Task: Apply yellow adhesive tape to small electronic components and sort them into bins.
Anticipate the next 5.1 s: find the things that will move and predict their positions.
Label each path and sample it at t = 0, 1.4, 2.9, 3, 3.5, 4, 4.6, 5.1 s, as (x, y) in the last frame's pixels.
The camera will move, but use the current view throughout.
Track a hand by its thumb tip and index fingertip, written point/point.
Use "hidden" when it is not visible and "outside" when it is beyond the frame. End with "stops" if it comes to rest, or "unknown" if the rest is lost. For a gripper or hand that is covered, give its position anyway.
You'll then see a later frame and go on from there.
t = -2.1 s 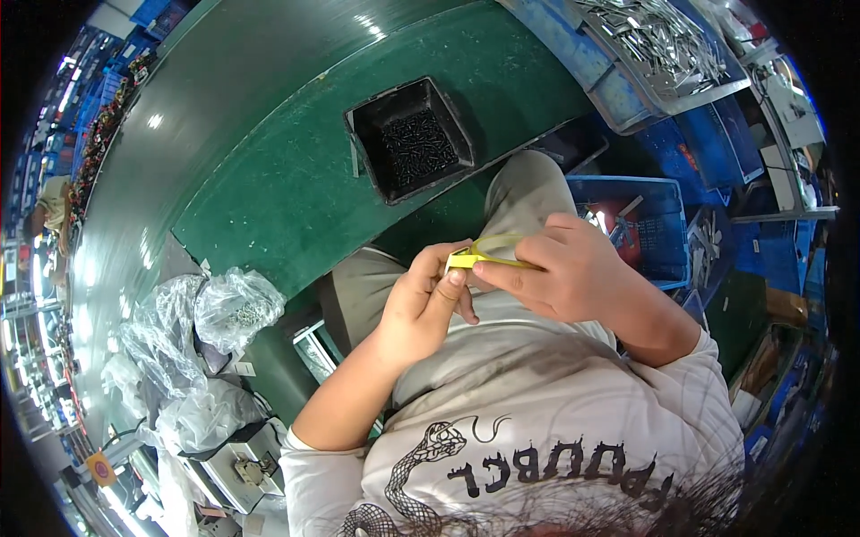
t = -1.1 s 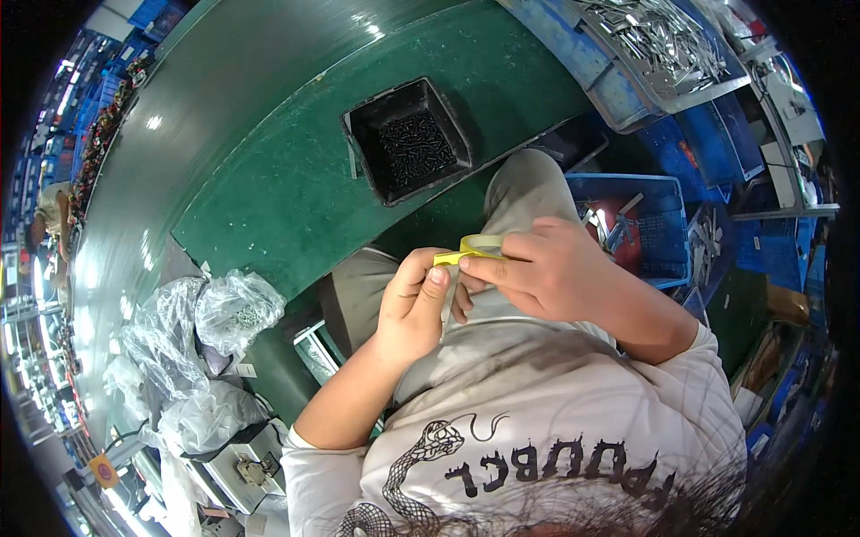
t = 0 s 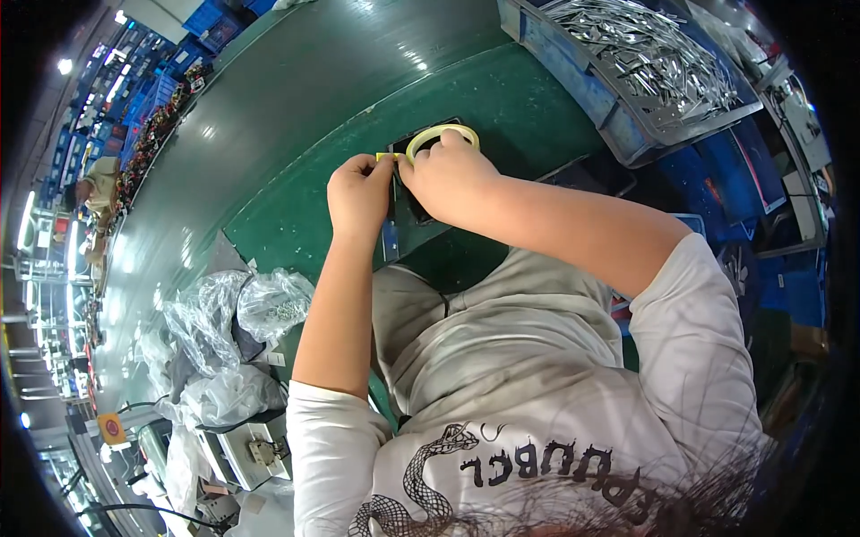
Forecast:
yellow tape roll: (442, 145) (519, 120) (534, 124) (534, 124) (534, 124) (534, 124) (530, 122) (522, 188)
flat silver metal strip: (388, 208) (368, 284) hidden hidden hidden hidden hidden hidden
flat silver metal strip: hidden hidden hidden hidden (658, 63) (394, 249) (428, 252) (456, 279)
left hand: (387, 157)/(383, 174) (343, 224)/(356, 240) (472, 286)/(459, 286) (475, 290)/(462, 285) (470, 284)/(467, 281) (391, 258)/(415, 234) (434, 259)/(449, 246) (466, 287)/(472, 280)
right hand: (430, 183)/(410, 159) (522, 148)/(514, 117) (664, 116)/(674, 122) (664, 116)/(674, 119) (701, 99)/(699, 105) (453, 255)/(450, 256) (521, 140)/(527, 128) (544, 203)/(546, 198)

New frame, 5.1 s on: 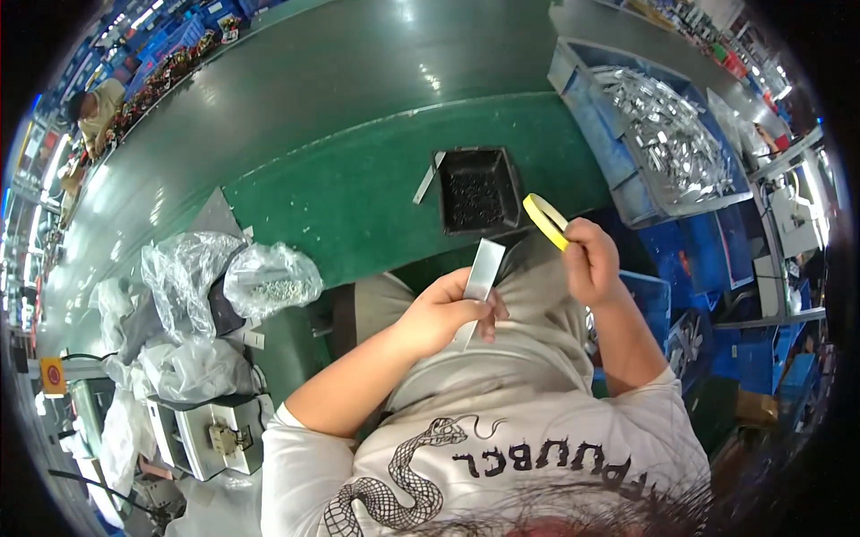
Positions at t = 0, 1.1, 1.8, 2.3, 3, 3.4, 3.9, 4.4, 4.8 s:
yellow tape roll: (548, 223) (519, 279) (517, 284) (518, 282) (519, 280) (519, 282) stops
left hand: (483, 301)/(491, 295) (485, 303)/(486, 294) (487, 295)/(489, 302) (490, 294)/(481, 306) (482, 289)/(486, 299) (482, 288)/(487, 298) (484, 292)/(485, 302) (491, 298)/(486, 306) (492, 302)/(483, 313)
right hand: (566, 240)/(568, 236) (534, 303)/(537, 295) (532, 310)/(537, 302) (532, 312)/(538, 301) (530, 310)/(538, 300) (532, 311)/(539, 302) (531, 311)/(539, 302) (530, 315)/(538, 304) (531, 319)/(539, 307)

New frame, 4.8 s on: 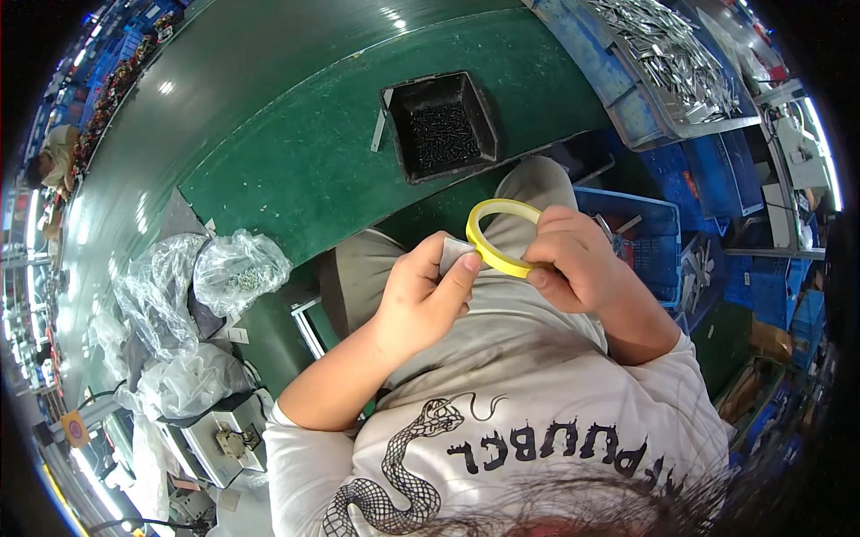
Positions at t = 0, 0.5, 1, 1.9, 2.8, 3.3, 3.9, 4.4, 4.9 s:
yellow tape roll: (507, 238) (507, 237) (506, 235) (509, 254) (479, 244) (471, 242) (485, 252) (503, 272) (503, 273)
flat silver metal strip: (450, 263) (450, 262) (451, 263) (443, 271) (464, 293) (468, 296) (471, 290) (451, 275) (447, 272)
left hand: (475, 258)/(467, 271) (471, 257)/(466, 267) (472, 260)/(463, 269) (485, 281)/(458, 269) (468, 284)/(465, 277) (470, 286)/(468, 280) (470, 286)/(469, 281) (487, 286)/(465, 277) (486, 284)/(469, 274)
right hand: (524, 276)/(532, 261) (526, 277)/(535, 261) (524, 274)/(533, 259) (557, 221)/(532, 240) (516, 249)/(519, 238) (520, 249)/(518, 241) (527, 248)/(529, 241) (536, 262)/(542, 257) (536, 263)/(537, 251)

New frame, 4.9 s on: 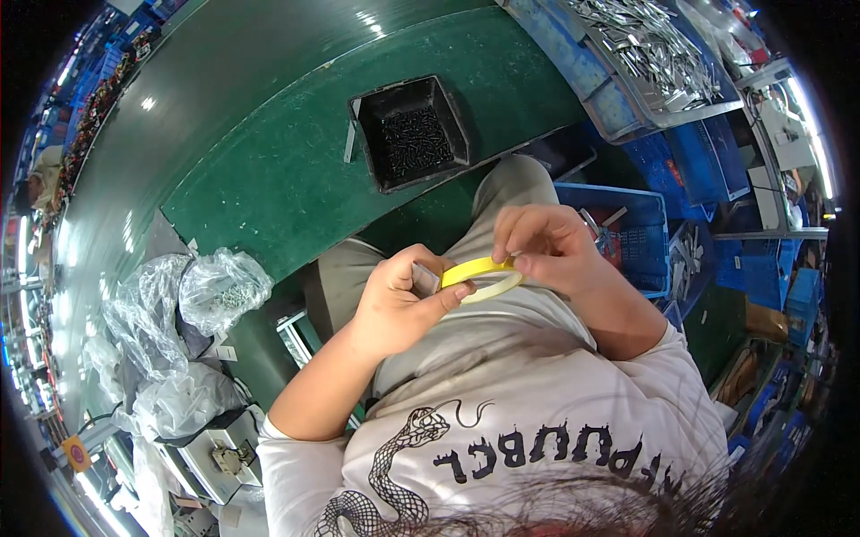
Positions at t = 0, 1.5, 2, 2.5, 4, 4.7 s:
yellow tape roll: (481, 279) (499, 257) (498, 257) (497, 260) (487, 270) (495, 262)
flat silver metal strip: (425, 281) (440, 288) (441, 288) (442, 285) (428, 303) (427, 314)
left hand: (465, 290)/(447, 282) (453, 272)/(454, 268) (457, 275)/(452, 271) (462, 281)/(450, 282) (437, 272)/(450, 277) (435, 261)/(444, 273)
right hand: (514, 267)/(514, 255) (481, 258)/(475, 250) (476, 259)/(472, 248) (475, 267)/(470, 255) (472, 270)/(471, 269) (485, 261)/(482, 257)

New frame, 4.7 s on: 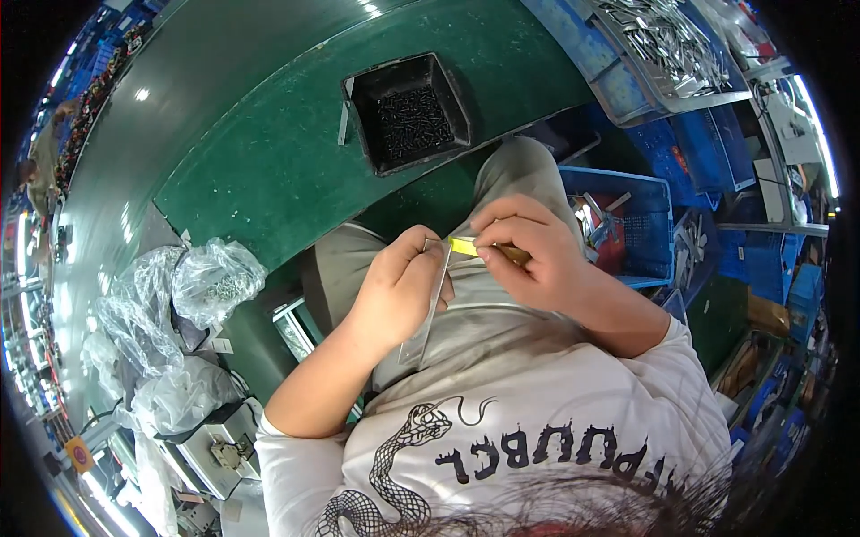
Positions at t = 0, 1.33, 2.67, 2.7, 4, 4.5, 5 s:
yellow tape roll: (497, 250) (486, 250) (486, 250) (486, 250) (472, 254) (475, 250) (456, 242)
flat silver metal strip: (426, 303) (432, 299) (429, 298) (429, 297) (425, 278) (415, 272) (403, 267)
left hand: (434, 248)/(444, 260) (443, 247)/(448, 246) (453, 248)/(446, 242) (453, 248)/(446, 242) (433, 255)/(425, 248) (441, 267)/(424, 231) (416, 252)/(402, 235)
right hand: (487, 248)/(483, 244) (482, 254)/(480, 248) (482, 258)/(479, 252) (481, 259)/(479, 252) (474, 283)/(450, 263) (477, 277)/(452, 258) (462, 275)/(434, 253)

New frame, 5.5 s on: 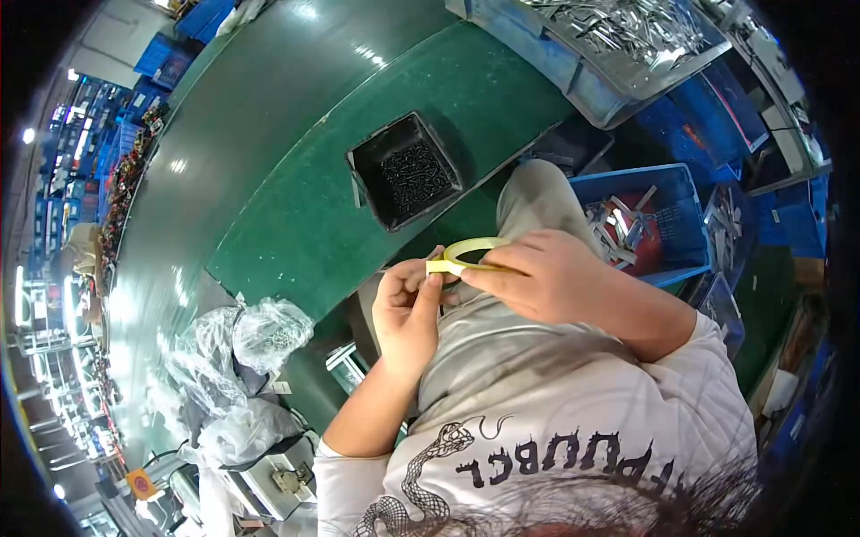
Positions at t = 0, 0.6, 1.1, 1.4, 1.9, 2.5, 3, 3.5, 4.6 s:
yellow tape roll: (480, 258) (499, 261) (507, 260) (511, 258) (512, 250) (512, 252) (506, 257) (504, 257) (528, 255)
flat silver metal strip: (434, 290) (430, 310) (434, 322) (438, 326) (438, 316) (440, 301) (441, 300) (442, 297) (485, 275)
left hand: (433, 278)/(428, 261) (429, 296)/(428, 284) (425, 299)/(428, 288) (425, 297)/(427, 285) (428, 283)/(428, 268) (434, 273)/(435, 266) (429, 269)/(431, 263) (453, 281)/(430, 266) (495, 291)/(488, 284)
right hand: (500, 290)/(468, 277) (511, 300)/(489, 293) (517, 295)/(486, 286) (514, 295)/(484, 281) (509, 286)/(482, 272) (508, 287)/(484, 270) (506, 289)/(482, 270) (504, 291)/(480, 270) (525, 284)/(509, 268)

